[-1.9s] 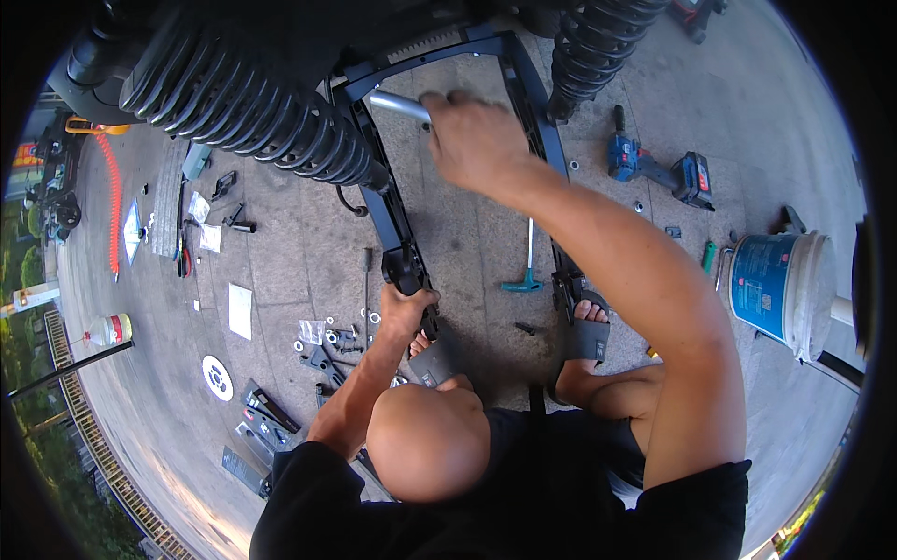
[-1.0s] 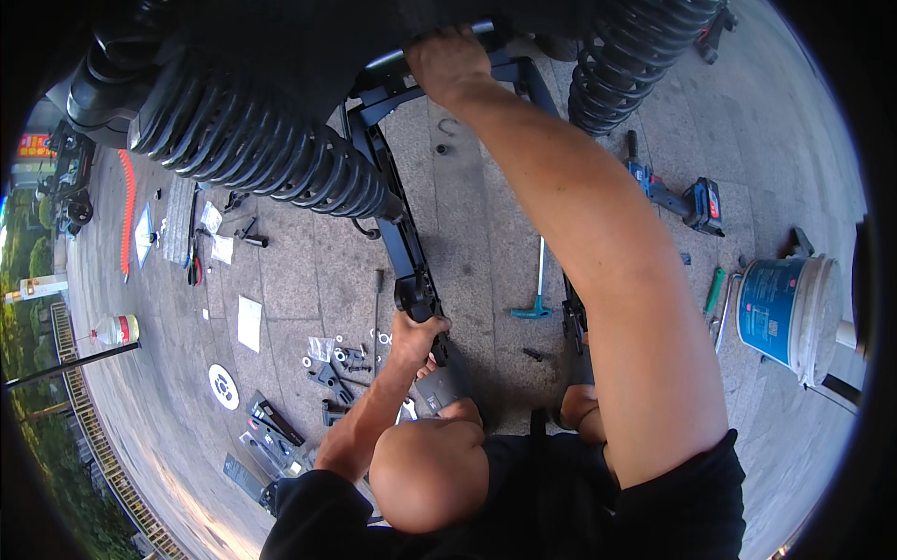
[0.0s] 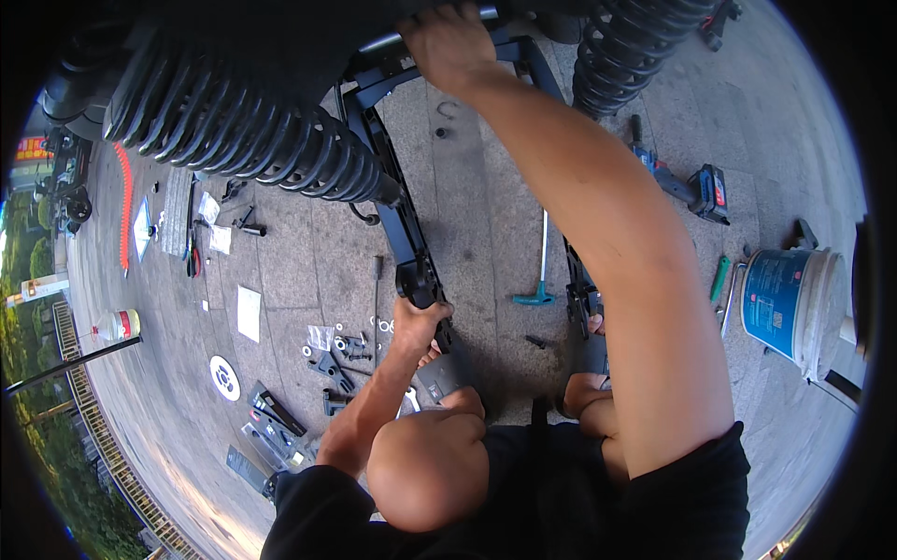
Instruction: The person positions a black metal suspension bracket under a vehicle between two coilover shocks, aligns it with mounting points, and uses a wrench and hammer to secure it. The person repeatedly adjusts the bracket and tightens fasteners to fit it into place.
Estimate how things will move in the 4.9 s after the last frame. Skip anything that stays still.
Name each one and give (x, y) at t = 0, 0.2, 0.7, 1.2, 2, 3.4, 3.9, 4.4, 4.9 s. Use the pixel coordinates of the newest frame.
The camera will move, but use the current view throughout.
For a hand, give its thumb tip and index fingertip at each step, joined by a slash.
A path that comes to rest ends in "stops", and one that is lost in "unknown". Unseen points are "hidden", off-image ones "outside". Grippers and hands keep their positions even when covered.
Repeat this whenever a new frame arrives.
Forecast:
black metal swingarm bracket: (469, 175) (468, 174) (478, 178) (472, 174) (465, 184) (489, 163) (481, 176) (472, 185) (477, 187)
silver metal spacer tube: (428, 28) (434, 58) (485, 211) (466, 303) stops
left hand: (445, 311)/(434, 301) (445, 301)/(437, 304) (447, 301)/(437, 299) (441, 306)/(433, 297) (448, 311)/(434, 289) (443, 80)/(408, 50) (369, 75)/(306, 121) (370, 77)/(318, 103) (370, 74)/(317, 83)
right hand: (413, 45)/(409, 28) (426, 67)/(420, 42) (478, 222)/(494, 217) (556, 253)/(566, 243) (548, 207)/(552, 154) (543, 210)/(552, 144) (545, 204)/(555, 140) (542, 207)/(547, 144) (550, 200)/(547, 143)

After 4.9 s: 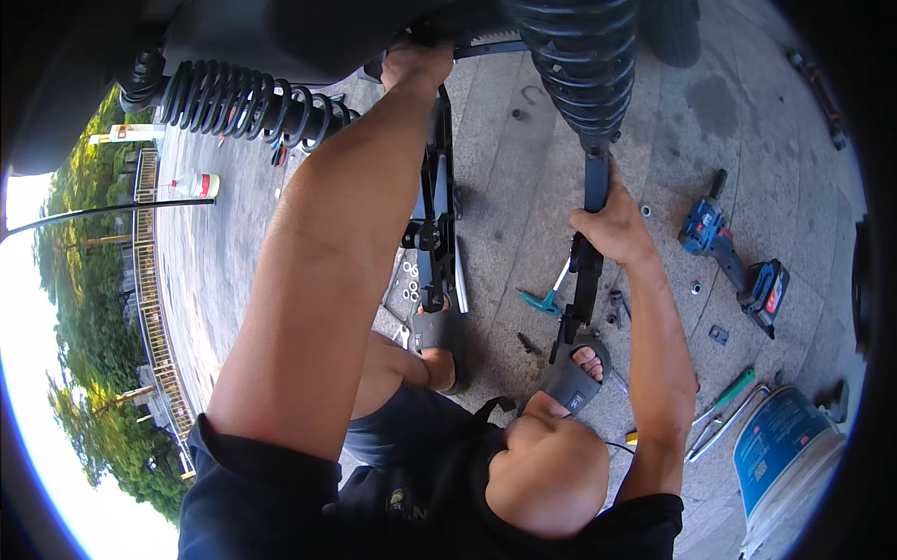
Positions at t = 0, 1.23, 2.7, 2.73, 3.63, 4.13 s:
black metal swingarm bracket: (516, 175) (519, 176) (517, 158) (516, 157) (504, 176) (533, 154)
left hand: (450, 42)/(404, 39) (447, 30)/(427, 43) (602, 29)/(557, 17) (602, 26)/(558, 15) (572, 37)/(554, 40) (535, 27)/(512, 6)
right hand: (576, 214)/(604, 158) (575, 218)/(612, 159) (588, 212)/(610, 163) (587, 212)/(608, 164) (561, 225)/(602, 176) (541, 233)/(586, 177)

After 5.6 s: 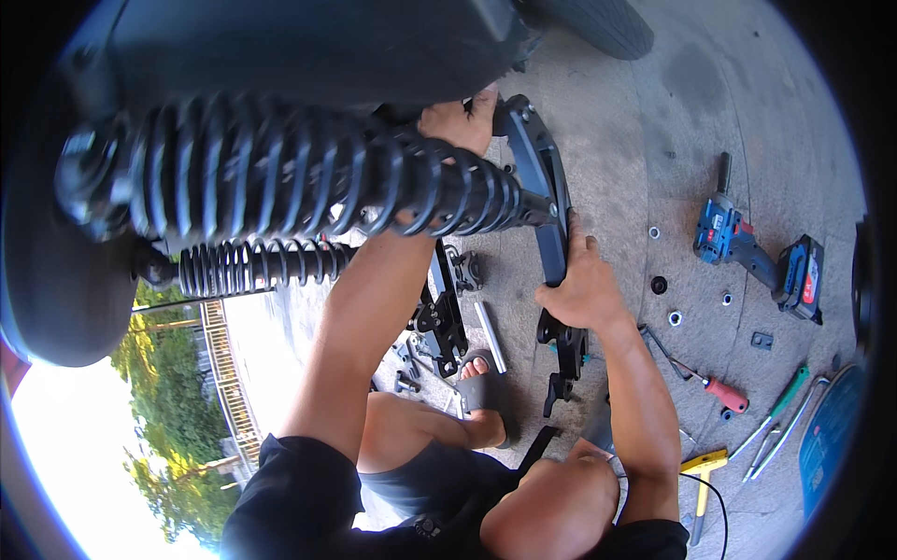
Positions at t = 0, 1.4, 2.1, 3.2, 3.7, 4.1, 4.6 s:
black metal swingarm bracket: (498, 245) (505, 230) (516, 215) (525, 229) (527, 219) (514, 228) (525, 278)
silver metal spacer tube: (491, 336) (457, 191) (462, 65) (431, 338) (431, 330) (432, 323) (432, 323)
left hand: (488, 86)/(463, 85) (460, 183)/(472, 180) (464, 69)/(475, 69) (437, 351)/(428, 344) (430, 279)/(442, 255) (454, 279)/(445, 236) (461, 313)/(464, 272)
right hand: (548, 289)/(584, 212) (575, 269)/(598, 205) (585, 269)/(600, 213) (592, 265)/(601, 216) (598, 266)/(612, 223) (590, 274)/(615, 215) (593, 339)/(610, 292)

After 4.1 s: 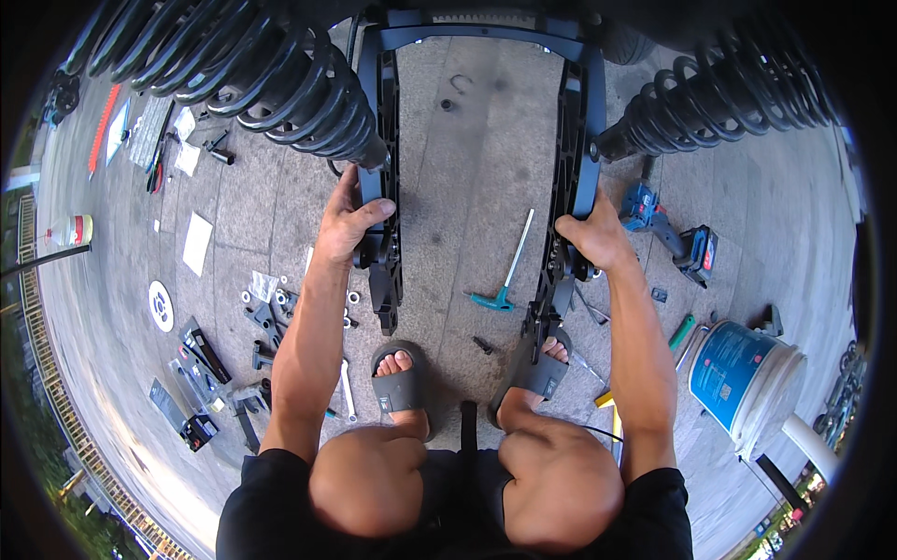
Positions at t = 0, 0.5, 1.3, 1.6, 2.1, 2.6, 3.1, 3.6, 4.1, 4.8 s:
black metal swingarm bracket: (479, 161) (471, 218) (479, 278) (473, 295) (497, 308) (515, 325) (510, 331) (512, 342) (516, 347) (516, 353)
yellow hammer: (612, 407) (612, 407) (612, 407) (612, 407) (610, 401) (617, 309) (598, 304) (594, 315) (600, 324) (593, 330)
left hand: (391, 210)/(368, 159) (393, 255)/(375, 208) (409, 334)/(379, 229) (406, 354)/(375, 228) (422, 361)/(430, 249) (439, 372)/(456, 274) (441, 375)/(457, 286) (436, 386)/(450, 308) (446, 393)/(449, 324) (440, 398)/(447, 343)
right hand: (560, 221)/(576, 174) (546, 285)/(554, 242) (508, 362)/(509, 341) (586, 361)/(595, 347) (608, 419)/(620, 407) (613, 341)/(624, 310) (600, 324)/(601, 290) (595, 336)/(597, 303) (599, 340)/(604, 308) (593, 346)/(597, 315)

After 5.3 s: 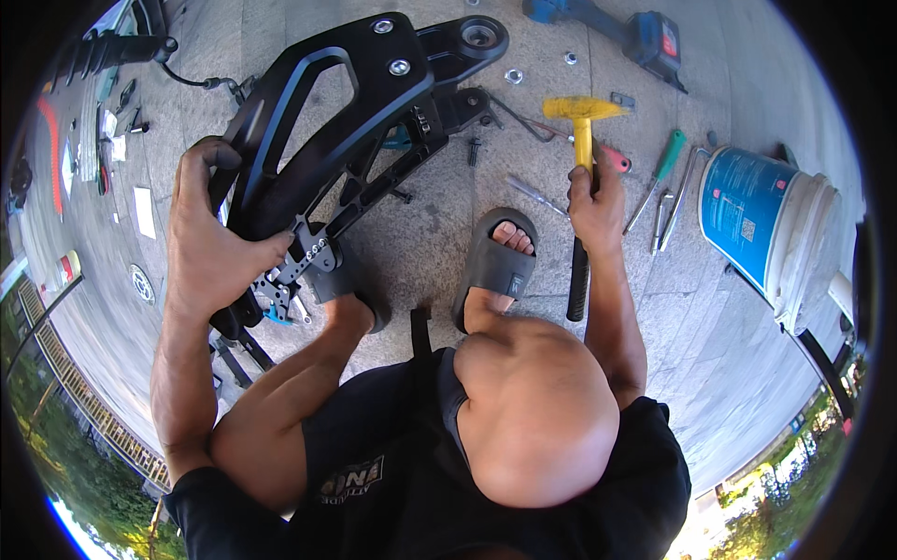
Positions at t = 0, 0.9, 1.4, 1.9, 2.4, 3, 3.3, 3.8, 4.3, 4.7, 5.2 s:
black metal swingarm bracket: (357, 147) (351, 146) (351, 144) (349, 139) (342, 137) (341, 140) (342, 149) (380, 216) (367, 205) (335, 167) (309, 149)
yellow hammer: (583, 126) (491, 93) (492, 99) (610, 254) (602, 263) (611, 253) stops
left hand: (275, 227)/(231, 152) (266, 210)/(256, 105) (266, 207)/(255, 104) (256, 204)/(242, 105) (268, 192)/(237, 78) (291, 200)/(244, 79) (292, 240)/(236, 98) (287, 366)/(219, 226) (263, 320)/(182, 210) (219, 238)/(180, 149) (197, 163)/(208, 92)
right hand: (574, 173)/(588, 150) (519, 137)/(507, 88) (524, 144)/(504, 103) (598, 278)/(607, 265) (587, 288)/(599, 278) (482, 113)/(489, 105) (465, 118)/(464, 117) (483, 154)/(479, 152) (485, 166)/(482, 150) (472, 158)/(475, 133) (477, 192)/(500, 120)

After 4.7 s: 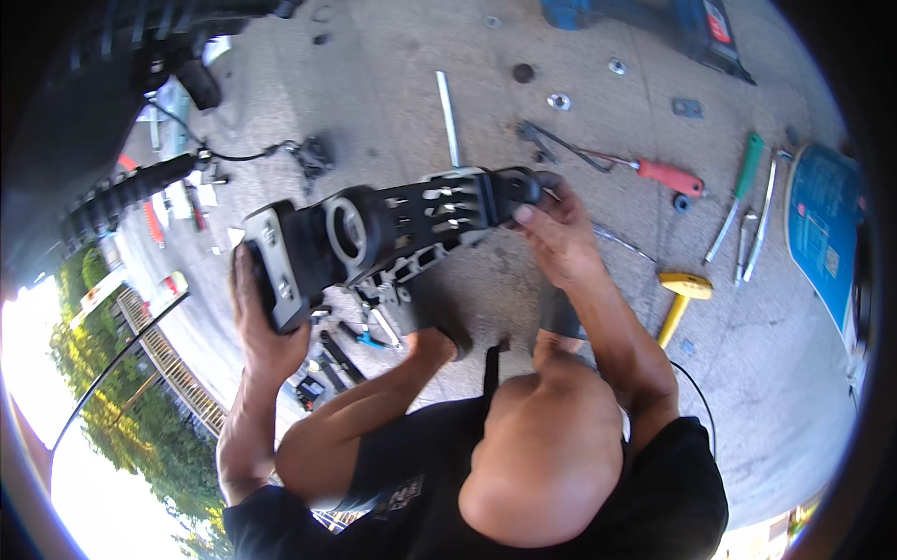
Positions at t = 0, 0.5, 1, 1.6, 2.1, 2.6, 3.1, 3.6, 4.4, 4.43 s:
black metal swingarm bracket: (378, 245) (351, 234) (390, 235) (418, 240) (430, 252) (437, 238) (432, 215) (421, 208) (412, 220) (412, 219)
left hand: (293, 305)/(241, 248) (266, 241)/(262, 174) (314, 219)/(323, 160) (340, 248)/(365, 165) (352, 250)/(378, 168) (352, 228)/(381, 153) (360, 184)/(369, 139) (354, 171)/(358, 149) (525, 228)/(523, 186) (524, 227)/(522, 185)
right hand: (517, 213)/(522, 180) (505, 269)/(522, 188) (526, 254)/(526, 194) (501, 179)/(470, 144) (537, 212)/(507, 182) (503, 155)/(474, 127) (462, 105)/(454, 79) (427, 93)/(421, 68) stops

